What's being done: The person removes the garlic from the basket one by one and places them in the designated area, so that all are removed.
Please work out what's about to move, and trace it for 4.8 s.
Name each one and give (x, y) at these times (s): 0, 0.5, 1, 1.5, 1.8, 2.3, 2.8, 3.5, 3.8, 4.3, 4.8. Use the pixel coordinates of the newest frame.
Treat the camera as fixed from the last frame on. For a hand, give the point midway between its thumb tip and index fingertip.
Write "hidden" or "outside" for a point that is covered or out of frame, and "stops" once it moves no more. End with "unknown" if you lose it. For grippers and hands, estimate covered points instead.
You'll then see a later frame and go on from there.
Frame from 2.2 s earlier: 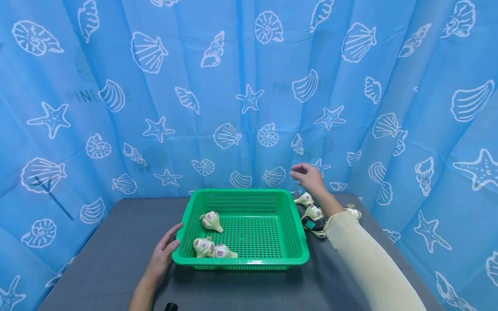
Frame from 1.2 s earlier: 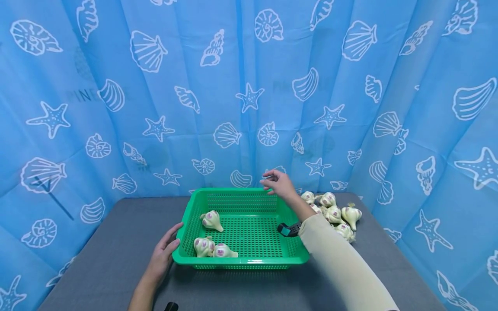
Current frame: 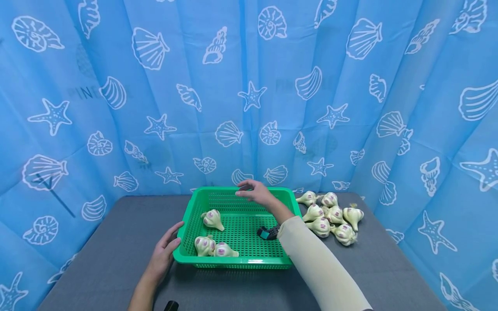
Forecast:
white garlic bulb with purple marks: (212, 219) (212, 219) (212, 219) (212, 220) (212, 222) (214, 225) (216, 231) (220, 231) (224, 227) (231, 218) (240, 206)
right hand: (242, 190) (230, 197) (217, 208) (213, 216) (214, 219) (214, 225) (214, 231) (221, 234) (223, 228) (231, 219) (240, 206)

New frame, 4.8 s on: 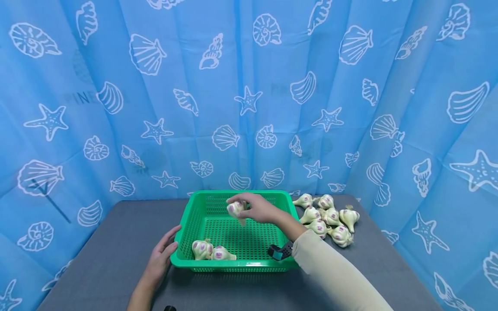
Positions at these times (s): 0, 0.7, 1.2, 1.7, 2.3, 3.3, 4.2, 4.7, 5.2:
white garlic bulb with purple marks: (237, 209) (268, 199) (286, 199) (301, 198) (318, 195) (346, 196) (363, 208) (365, 220) (366, 229)
right hand: (237, 209) (270, 197) (289, 196) (303, 194) (321, 191) (352, 193) (369, 205) (373, 218) (374, 227)

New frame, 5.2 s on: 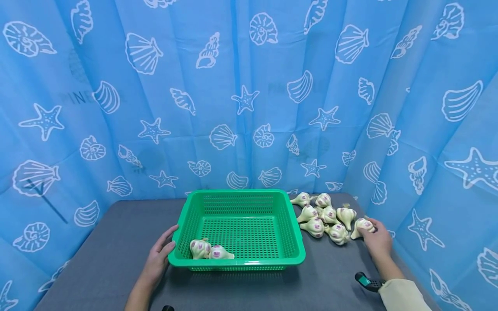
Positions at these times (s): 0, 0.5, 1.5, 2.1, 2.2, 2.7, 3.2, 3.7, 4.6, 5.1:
right hand: (370, 225) (369, 227) (371, 227) (374, 225) (373, 224) (356, 213) (340, 201) (317, 192) (269, 199) (257, 210)

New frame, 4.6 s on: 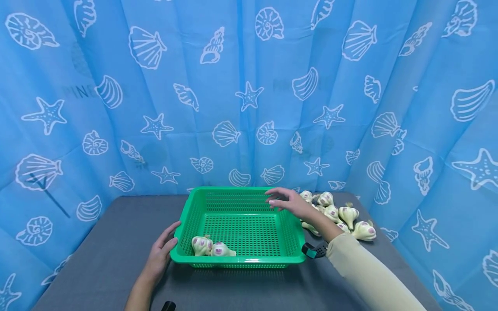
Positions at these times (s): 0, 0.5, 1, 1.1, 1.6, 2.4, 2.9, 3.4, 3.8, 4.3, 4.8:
white garlic bulb with purple marks: (222, 251) (222, 251) (222, 251) (222, 251) (222, 251) (222, 251) (220, 252) (225, 251) (227, 251) (228, 247) (234, 230)
right hand: (272, 198) (259, 208) (248, 221) (246, 223) (234, 231) (220, 243) (220, 248) (224, 250) (225, 253) (226, 245) (234, 228)

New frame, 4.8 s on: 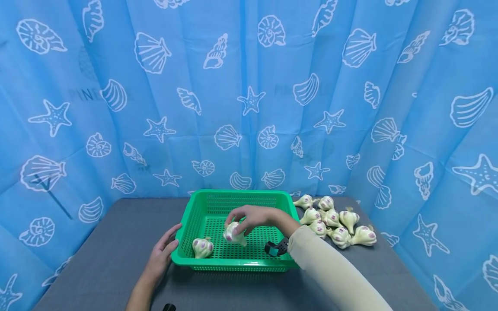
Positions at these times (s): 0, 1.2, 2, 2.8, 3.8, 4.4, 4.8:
white garlic bulb with purple marks: (234, 233) (271, 205) (312, 211) (319, 233) (317, 247) stops
right hand: (234, 231) (275, 200) (314, 205) (319, 227) (316, 242) stops

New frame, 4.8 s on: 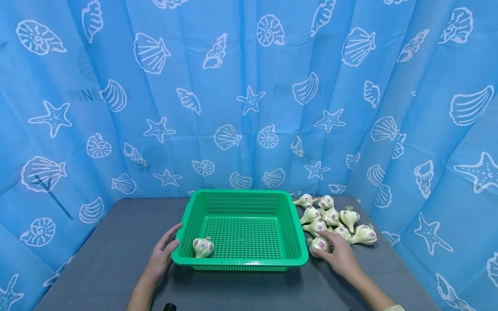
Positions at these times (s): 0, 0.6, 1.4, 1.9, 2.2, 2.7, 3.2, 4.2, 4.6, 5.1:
right hand: (320, 241) (326, 230) (323, 210) (312, 199) (301, 195) (285, 200) (274, 201) (245, 217) (231, 225) (217, 232)

